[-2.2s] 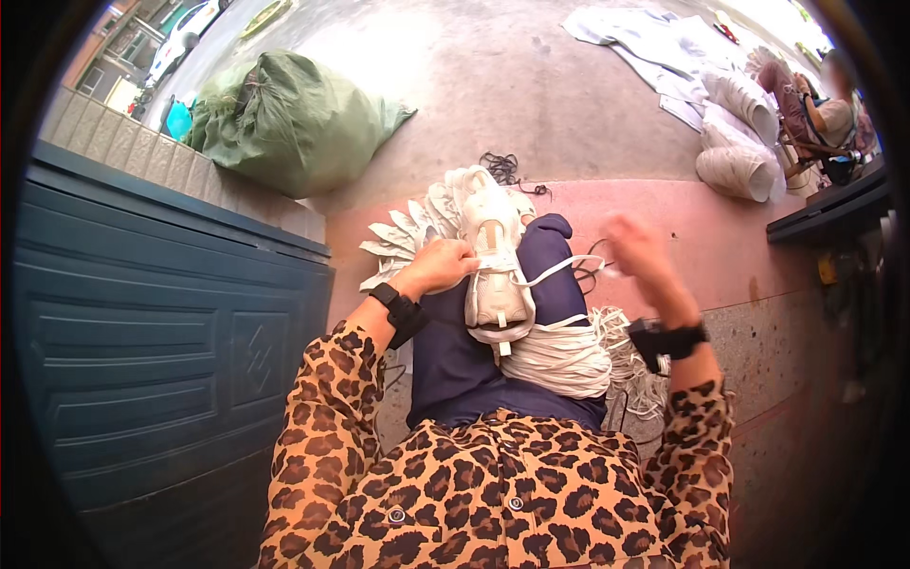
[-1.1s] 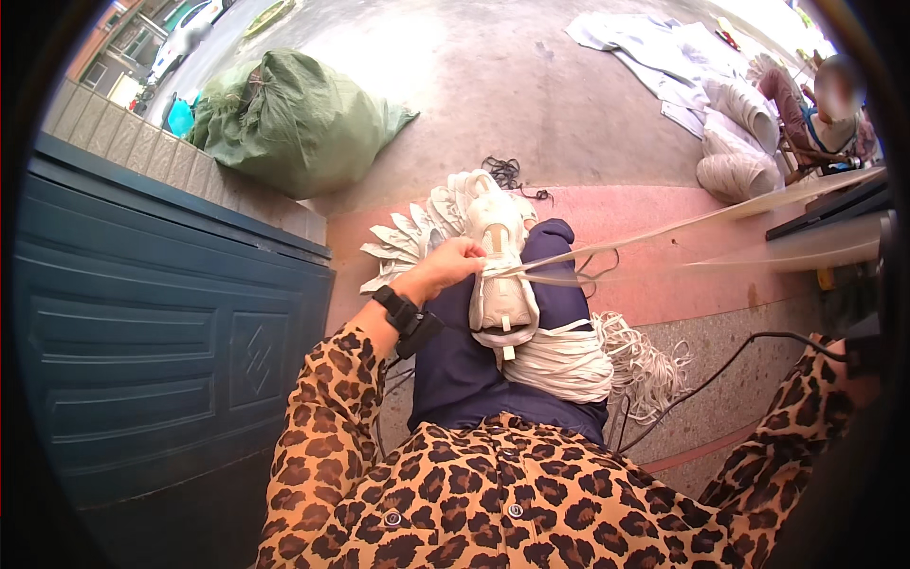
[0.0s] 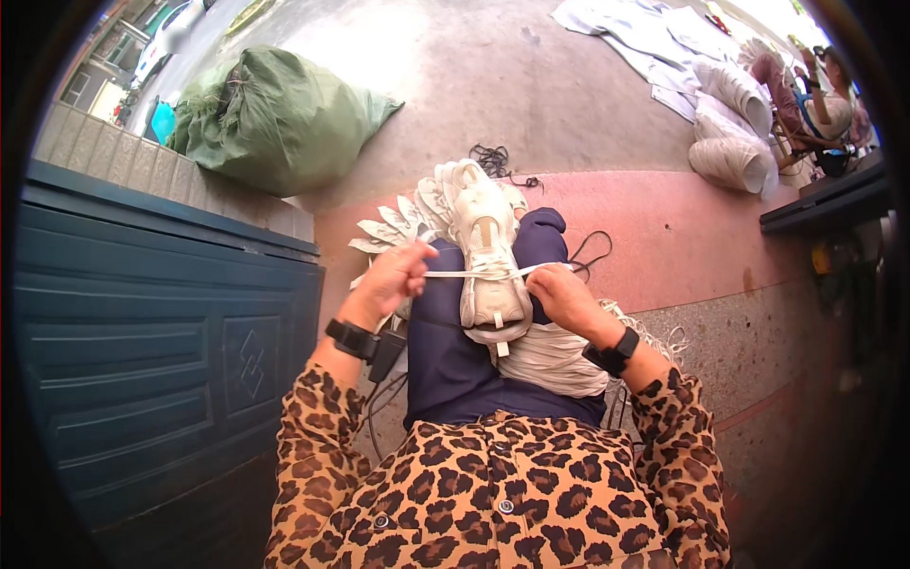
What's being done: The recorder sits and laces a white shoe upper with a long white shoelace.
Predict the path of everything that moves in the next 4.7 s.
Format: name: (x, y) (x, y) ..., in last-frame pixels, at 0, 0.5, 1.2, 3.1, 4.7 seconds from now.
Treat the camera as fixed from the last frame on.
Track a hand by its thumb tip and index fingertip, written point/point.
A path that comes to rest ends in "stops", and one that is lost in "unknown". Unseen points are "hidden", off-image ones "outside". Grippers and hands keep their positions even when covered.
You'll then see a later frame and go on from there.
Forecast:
left hand: (420, 249)/(428, 257) (454, 287)/(456, 284) (457, 280)/(455, 283) (473, 255)/(478, 250) (451, 253)/(456, 250)
right hand: (531, 285)/(533, 286) (521, 276)/(518, 272) (521, 273)/(525, 270) unknown

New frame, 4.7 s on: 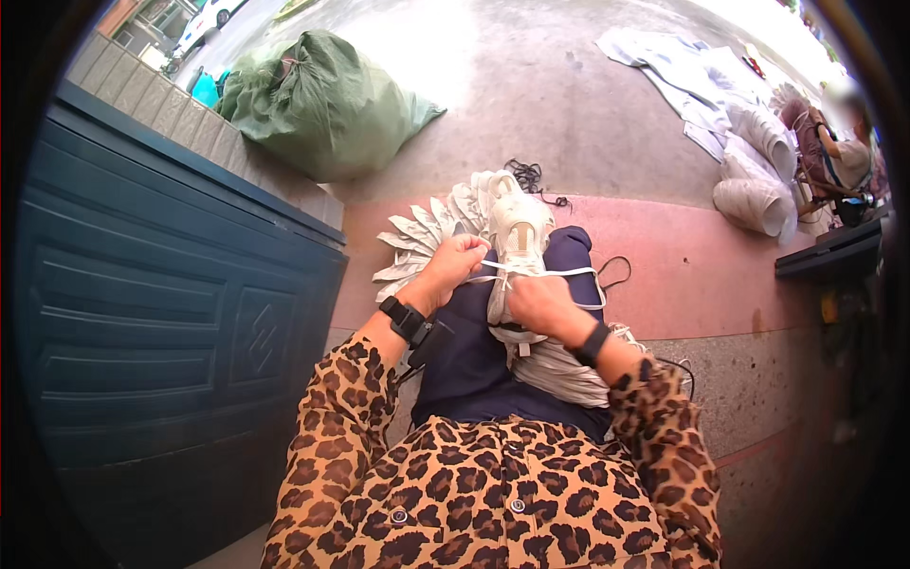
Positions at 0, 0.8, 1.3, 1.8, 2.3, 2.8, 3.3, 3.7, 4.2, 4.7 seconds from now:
long white shoelace: (520, 272) (562, 273) (494, 271) (510, 281) (518, 272) (523, 269) stops
left hand: (484, 252)/(489, 251) (519, 278)/(517, 289) (225, 131)/(231, 136) (460, 245)/(467, 244) (515, 291)/(510, 286) (502, 277)/(492, 278) (506, 271)/(512, 260) (498, 285)/(497, 290) (508, 282)/(502, 287) (514, 281)/(509, 286)

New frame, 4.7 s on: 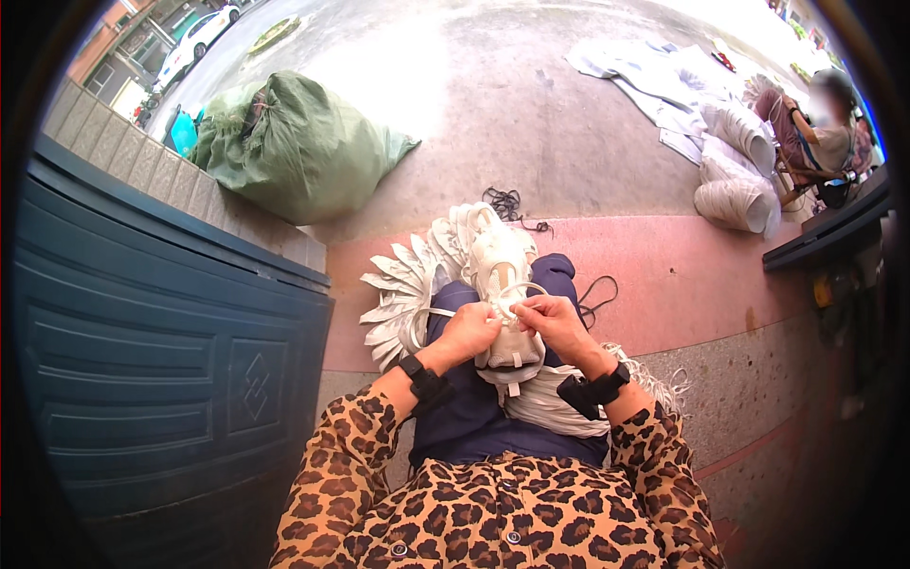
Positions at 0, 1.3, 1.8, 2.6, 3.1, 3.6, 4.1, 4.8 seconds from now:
long white shoelace: (506, 303) (485, 303) (511, 302) (513, 312) (509, 323) (510, 324) (494, 318) (501, 317)
left hand: (498, 320)/(493, 325) (510, 319)/(505, 314) (508, 316)/(505, 316) (505, 324)/(504, 318) (433, 284)/(439, 289) (221, 281)/(226, 283) (423, 313)/(426, 317) (455, 326)/(454, 326)
right hand: (517, 308)/(511, 315) (496, 299)/(496, 299) (523, 330)/(527, 326) (538, 336)/(535, 330) (587, 331)/(579, 330) (759, 361)/(759, 364) (527, 323)/(517, 299) (531, 324)/(529, 301)

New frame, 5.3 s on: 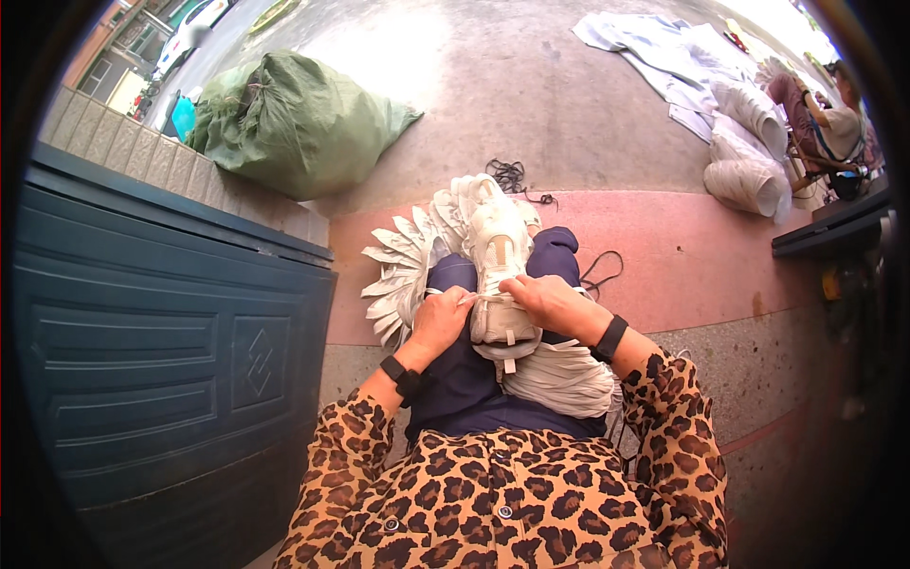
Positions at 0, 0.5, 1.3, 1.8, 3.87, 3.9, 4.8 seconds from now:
long white shoelace: (493, 294) (501, 296) (506, 294) (513, 298) (504, 292) (504, 292) (538, 267)
left hand: (471, 296)/(465, 293) (490, 305)/(482, 302) (479, 293)/(477, 281) (492, 306)/(491, 297) (481, 306)/(473, 307) (483, 310)/(474, 309) (532, 265)/(531, 241)
right hand: (522, 299)/(510, 285) (519, 292)/(518, 281) (543, 288)/(544, 287) (548, 296)/(550, 288) (538, 309)/(540, 302) (536, 311)/(539, 303) (532, 314)/(529, 303)

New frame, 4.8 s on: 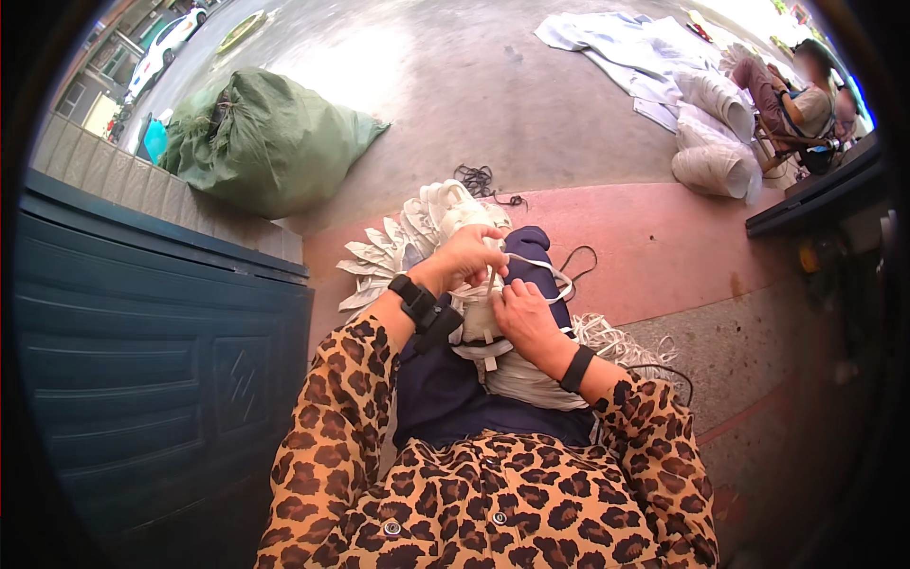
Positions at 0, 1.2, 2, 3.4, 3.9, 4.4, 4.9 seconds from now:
long white shoelace: (509, 265) (488, 292) (502, 286) (479, 297) (475, 296) (477, 295) (488, 295)
left hand: (503, 263)/(501, 240) (442, 292)/(449, 277) (468, 282)/(471, 272) (440, 304)/(446, 311) (445, 316)/(441, 317) (459, 319)/(451, 317) (477, 313)/(472, 307)
right hand: (508, 312)/(504, 301) (471, 316)/(472, 315) (827, 128)/(832, 189) (519, 293)/(519, 295) (512, 302)/(512, 298) (510, 307)/(519, 304) (516, 308)/(519, 302)

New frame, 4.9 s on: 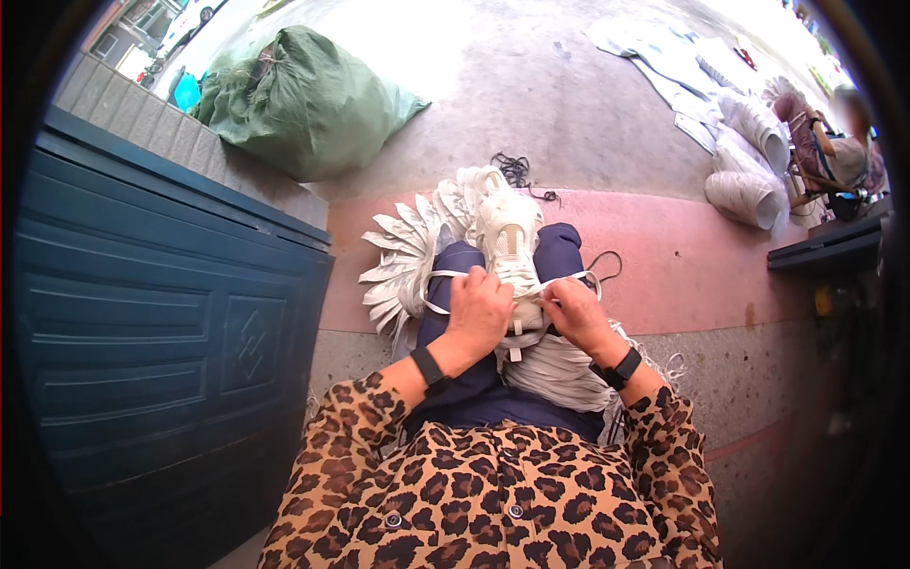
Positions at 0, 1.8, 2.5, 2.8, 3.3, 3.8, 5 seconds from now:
long white shoelace: (523, 286) (547, 309) (505, 288) (507, 289) (539, 297) (519, 284) (511, 293)
left hand: (509, 303)/(506, 296) (504, 282)/(503, 278) (458, 296)/(458, 288) (457, 290)/(455, 282) (509, 276)/(509, 272) (414, 191)/(425, 207) (471, 307)/(466, 305)
right hand: (548, 303)/(553, 297) (679, 230)/(666, 225) (499, 310)/(503, 306) (567, 263)/(583, 292) (791, 283)/(750, 306) (732, 174)/(726, 184) (547, 303)/(548, 297)

